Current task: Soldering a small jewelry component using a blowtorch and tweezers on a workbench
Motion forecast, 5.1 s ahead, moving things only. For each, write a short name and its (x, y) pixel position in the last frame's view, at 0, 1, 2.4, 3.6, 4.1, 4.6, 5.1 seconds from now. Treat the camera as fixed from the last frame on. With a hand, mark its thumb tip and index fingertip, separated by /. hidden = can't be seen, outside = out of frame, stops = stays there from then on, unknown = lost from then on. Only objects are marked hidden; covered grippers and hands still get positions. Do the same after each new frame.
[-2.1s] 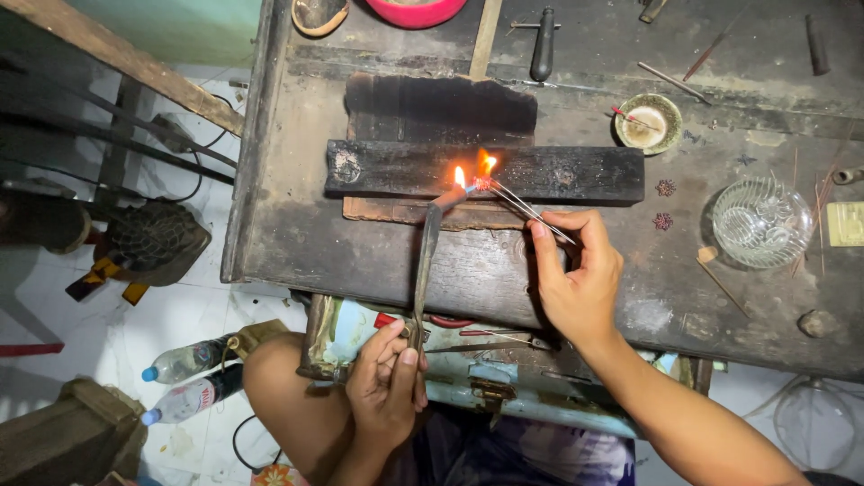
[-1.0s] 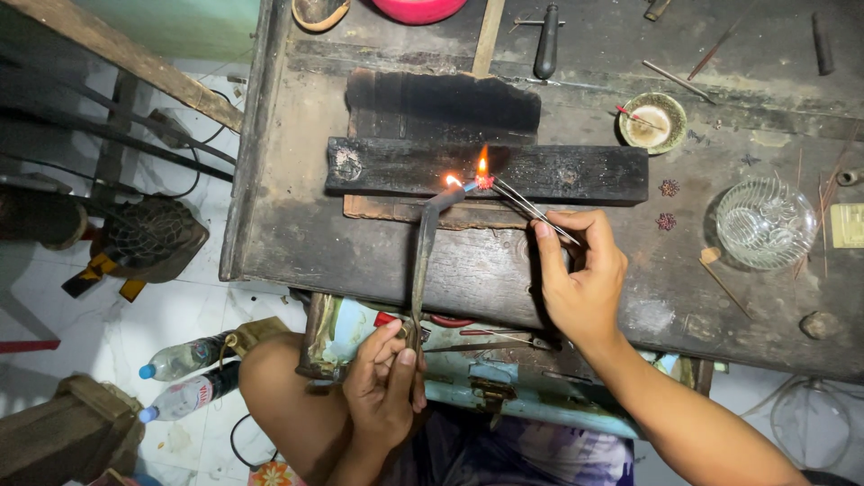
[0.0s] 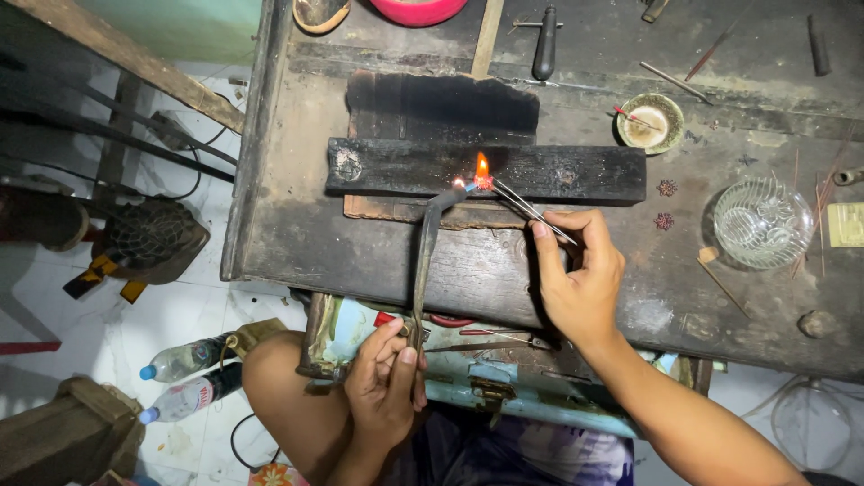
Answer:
blowtorch with bent metal neck: (421, 278) (422, 278) (422, 278) (26, 274) (133, 144) hidden hidden
metal tweezers: (533, 212) (534, 212) (534, 211) (559, 225) (545, 213) (537, 225) (510, 259)
left hand: (408, 354)/(399, 319) (408, 353)/(400, 318) (406, 351)/(399, 316) (150, 343)/(75, 316) (154, 148)/(161, 144) (244, 158)/(247, 153) (247, 218)/(261, 231)
right hand: (543, 226)/(551, 224) (542, 225)/(550, 224) (544, 224)/(552, 221) (556, 237)/(572, 249) (548, 230)/(568, 245) (538, 242)/(559, 261) (511, 282)/(532, 310)

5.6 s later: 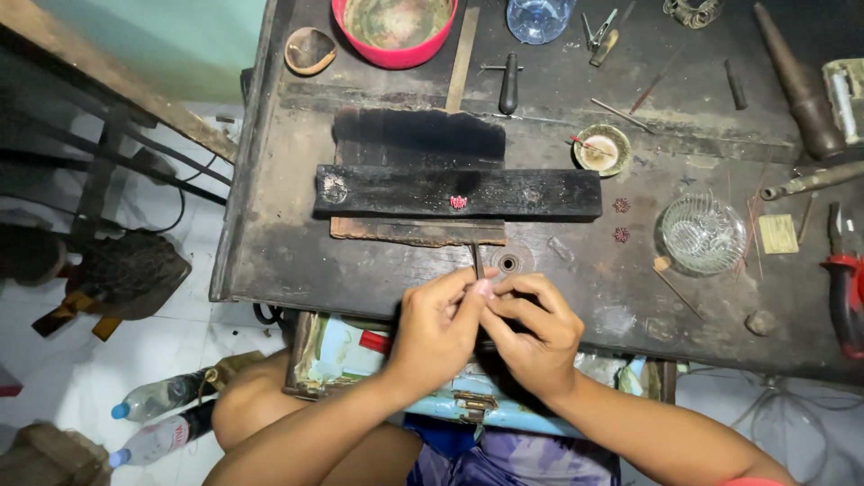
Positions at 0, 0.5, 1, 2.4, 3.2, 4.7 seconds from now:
metal tweezers: (478, 267) (417, 188) (421, 187) (416, 185) stops
left hand: (485, 284)/(501, 273) (401, 182)/(413, 186) (408, 183)/(419, 186) (399, 181)/(409, 188) stops
right hand: (480, 296)/(489, 304) (441, 341)/(439, 331) (438, 338)/(439, 328) stops

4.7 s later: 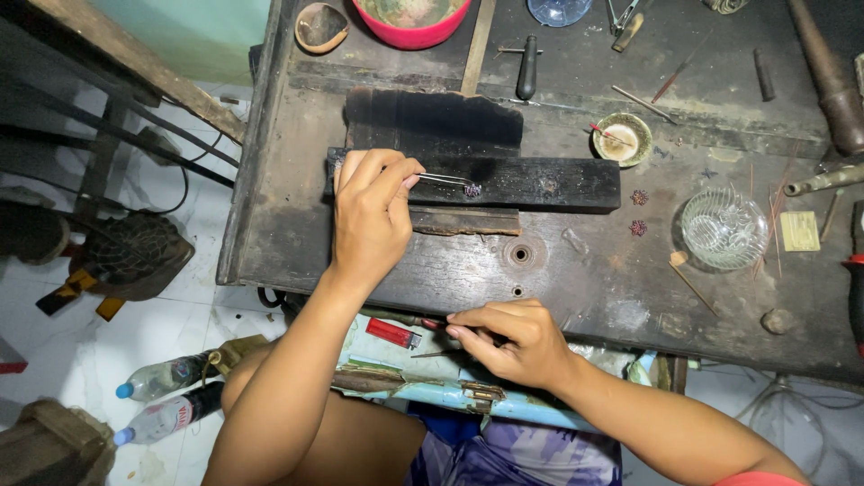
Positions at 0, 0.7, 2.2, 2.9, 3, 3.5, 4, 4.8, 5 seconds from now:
metal tweezers: (429, 177) (408, 182) (448, 286) (460, 293) (460, 292) (460, 292) (455, 288) (385, 222) (391, 210)
ribbed glass bowl: (724, 229) (724, 229) (510, 270) (510, 267) (510, 267) (510, 267) (512, 268) (696, 213) (719, 218)
left hand: (409, 173)/(421, 177) (383, 193)/(390, 184) (456, 284)/(453, 284) (465, 288)/(465, 289) (466, 289)/(466, 289) (468, 288)/(467, 288) (459, 285)/(461, 285) (399, 213)/(395, 221) (403, 206)/(398, 210)
right hand: (452, 327)/(448, 324) (687, 218)/(751, 180) (489, 305)/(533, 227) (492, 299)/(530, 230) (491, 299)/(530, 231) (490, 300)/(527, 233) (491, 301)/(528, 233) (645, 223)/(752, 174) (678, 219)/(786, 179)

